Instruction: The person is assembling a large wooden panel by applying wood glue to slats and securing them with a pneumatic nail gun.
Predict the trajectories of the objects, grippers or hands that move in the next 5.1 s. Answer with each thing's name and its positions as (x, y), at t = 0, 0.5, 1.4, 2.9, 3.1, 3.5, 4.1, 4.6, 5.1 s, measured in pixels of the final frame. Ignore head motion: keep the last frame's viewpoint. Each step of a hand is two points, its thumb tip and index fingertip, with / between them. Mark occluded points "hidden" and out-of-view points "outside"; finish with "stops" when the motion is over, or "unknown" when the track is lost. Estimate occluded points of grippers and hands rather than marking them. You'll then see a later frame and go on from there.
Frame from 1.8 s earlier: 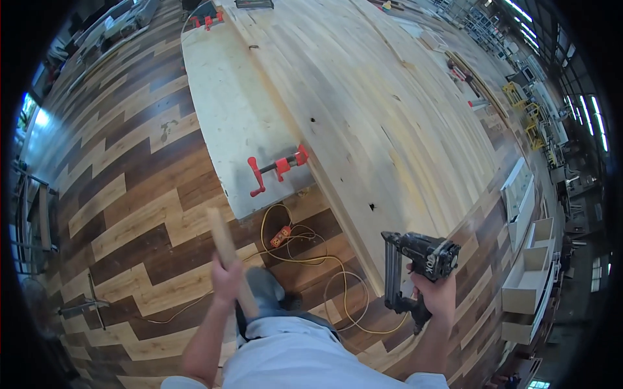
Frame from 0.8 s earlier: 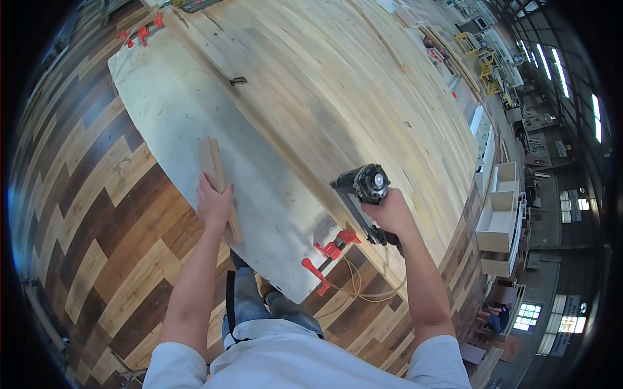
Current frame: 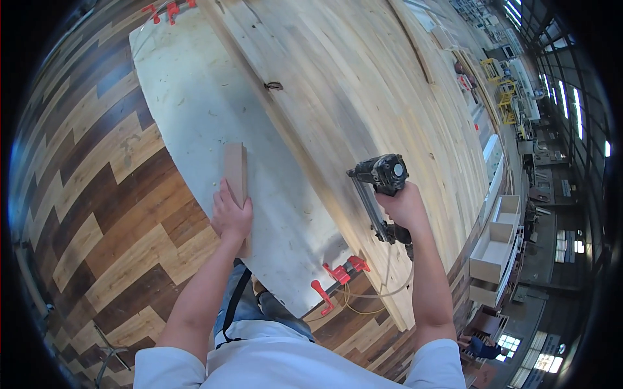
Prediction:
bundle of short wooden strips: (237, 198) (238, 197) (241, 201) (228, 249) (269, 290) (364, 306) (386, 289) (416, 297) (416, 297)
black pneumatic nail gun: (382, 192) (365, 152) (403, 338) outside outside (361, 382) (408, 351) (443, 314) (472, 279)
left hand: (247, 202)/(221, 180) (249, 205)/(223, 182) (252, 201)/(227, 182) (227, 238)/(237, 238) (270, 287)/(272, 280) (364, 303)/(350, 293) (386, 290)/(377, 284) (405, 307)/(405, 306) (475, 243)/(477, 241)
right hand: (378, 195)/(382, 195) (361, 155)/(367, 157) (401, 336)/(405, 337) outside outside (359, 381)/(358, 381) (411, 348)/(411, 349) (443, 312)/(443, 314) (472, 278)/(472, 279)

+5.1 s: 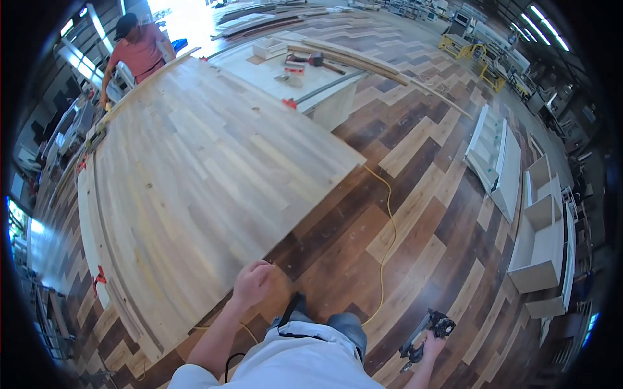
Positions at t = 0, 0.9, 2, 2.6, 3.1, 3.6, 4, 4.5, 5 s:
black pneumatic nail gun: (428, 336) (422, 117) (327, 78) stops
crumpled grey rag: hidden (283, 86) (283, 86) (267, 141) (256, 158) (174, 238) (131, 269) (156, 317) (192, 344)
left hand: (269, 275)/(271, 269) (334, 184)/(327, 182) (431, 209)/(430, 217) (422, 259)/(422, 268) (351, 319)/(345, 323) (365, 339)/(366, 339) (342, 370)/(342, 367) (311, 377)/(310, 375) (278, 379)/(281, 374)
right hand: (428, 334)/(431, 336) (427, 128)/(425, 112) (300, 90)/(292, 82) (279, 147)/(273, 142) (264, 171)/(261, 166) (176, 252)/(172, 246) (133, 289)/(130, 283) (162, 327)/(161, 327) (195, 340)/(190, 337)

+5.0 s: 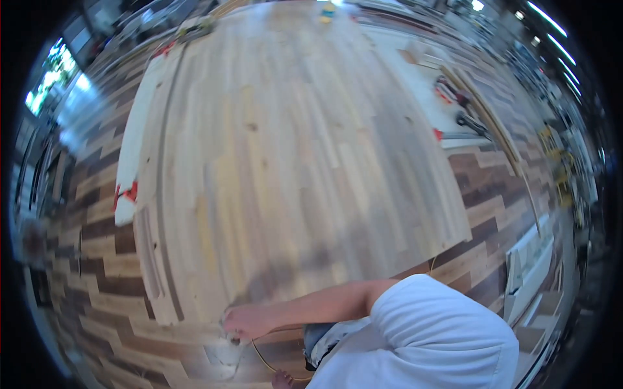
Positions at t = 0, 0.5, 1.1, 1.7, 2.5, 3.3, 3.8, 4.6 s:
crumpled grey rag: (232, 333) (396, 210) (439, 94) stops
long wide wooden plank: (477, 112) (477, 112) (477, 112) (477, 112) (477, 112) (483, 120) (486, 119) (506, 92)
shorter thick wooden plank: (510, 126) (510, 126) (510, 126) (502, 114) (503, 116) (503, 113) (504, 113) (499, 109)
left hand: (278, 373)/(281, 368) (315, 328)/(314, 326) (411, 267)/(401, 264) (465, 228)/(456, 224) (513, 160)/(508, 155) (498, 147)/(487, 141) (493, 140)/(491, 143) (513, 120)/(508, 123)
right hand: (241, 334)/(237, 328) (438, 198)/(431, 197) (466, 138)/(463, 136) (505, 154)/(510, 142) (508, 147)/(504, 147) (509, 141)/(507, 142) (510, 139)/(510, 139) (522, 142)/(519, 139)

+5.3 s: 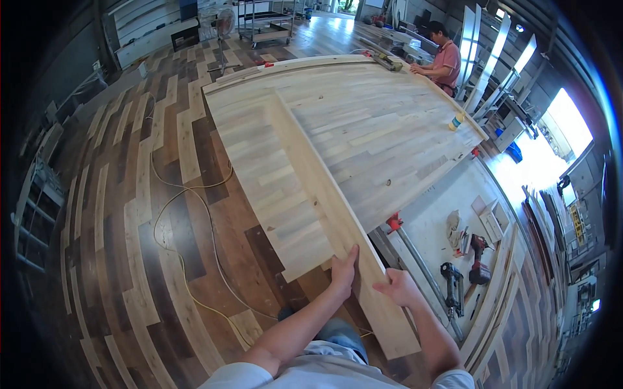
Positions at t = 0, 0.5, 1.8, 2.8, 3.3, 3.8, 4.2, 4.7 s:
long wide wooden plank: (336, 214) (308, 205) (298, 166) stops
yellow glue bottle with blue label: (457, 122) (457, 122) (457, 122) (443, 126) (407, 158) (287, 264) (218, 269) (262, 169)
left hand: (355, 246)/(345, 251) (317, 208)/(320, 208) (417, 202)/(412, 182) (422, 195)/(414, 180) (413, 195)/(401, 199) (302, 290)/(274, 263) (228, 323)/(214, 297) (186, 291)/(186, 288)
right hand: (375, 288)/(381, 284) (337, 244)/(339, 239) (447, 131)/(451, 131) (444, 133)/(445, 132) (411, 174)/(414, 173) (292, 290)/(296, 251) (226, 279)/(233, 259) (267, 175)/(282, 165)

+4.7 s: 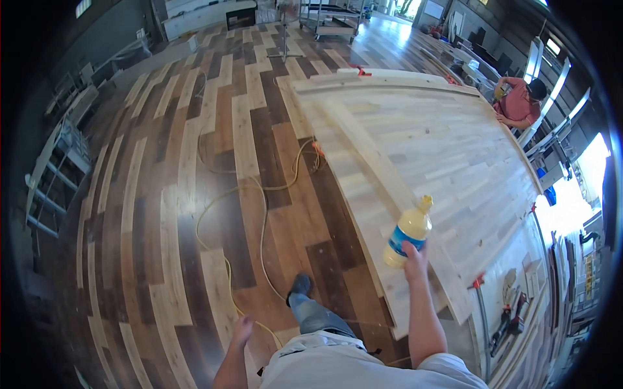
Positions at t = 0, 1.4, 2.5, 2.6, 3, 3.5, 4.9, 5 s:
yellow glue bottle with blue label: (408, 234) (325, 94) (336, 92) (337, 94) (346, 108) (359, 136) (433, 221) (432, 230)
left hand: (250, 325)/(248, 319) (211, 176)/(214, 177) (208, 175)/(210, 178) (209, 174)/(210, 177) (214, 168)/(215, 170) (219, 165)/(220, 168) (308, 161)/(306, 166) (310, 162)/(306, 168)
right hand: (404, 236)/(412, 221) (335, 108)/(339, 102) (346, 103)/(350, 103) (347, 106)/(350, 106) (355, 120)/(358, 121) (365, 150)/(370, 151) (431, 240)/(434, 241) (430, 249)/(434, 249)

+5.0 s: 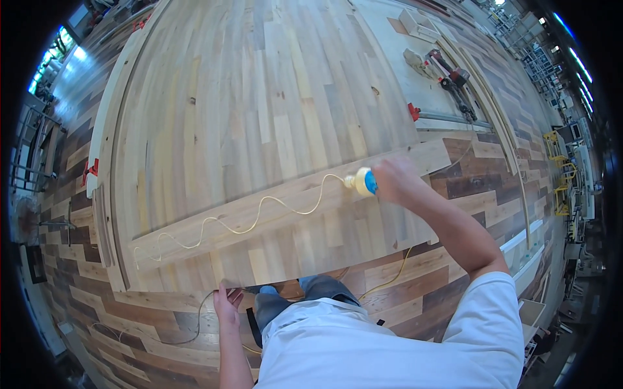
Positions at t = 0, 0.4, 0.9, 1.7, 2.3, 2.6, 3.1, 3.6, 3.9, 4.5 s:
long wide wooden plank: (292, 199) (292, 199) (292, 199) (292, 199) (292, 199) (292, 199) (292, 199) (292, 199) (292, 199) (309, 214)
yellow glue bottle with blue label: (365, 181) (404, 160) (437, 154) (463, 153) (422, 177) (385, 204) (418, 203) (466, 102) (451, 93) (442, 91)
left hand: (221, 284)/(225, 284) (216, 284)/(221, 287) (213, 285)/(217, 288) (210, 287)/(213, 287) (213, 285)/(217, 287) (214, 287)/(222, 284) (214, 313)/(218, 315) (254, 320)/(253, 320) (273, 347)/(276, 348) (288, 342)/(286, 341)
right hand: (382, 188)/(383, 182) (416, 170)/(416, 165) (444, 164)/(444, 159) (466, 165)/(469, 156) (424, 194)/(432, 186) (379, 215)/(385, 205) (410, 202)/(411, 196) (453, 103)/(460, 103) (434, 95)/(445, 95) (449, 148)/(436, 149)

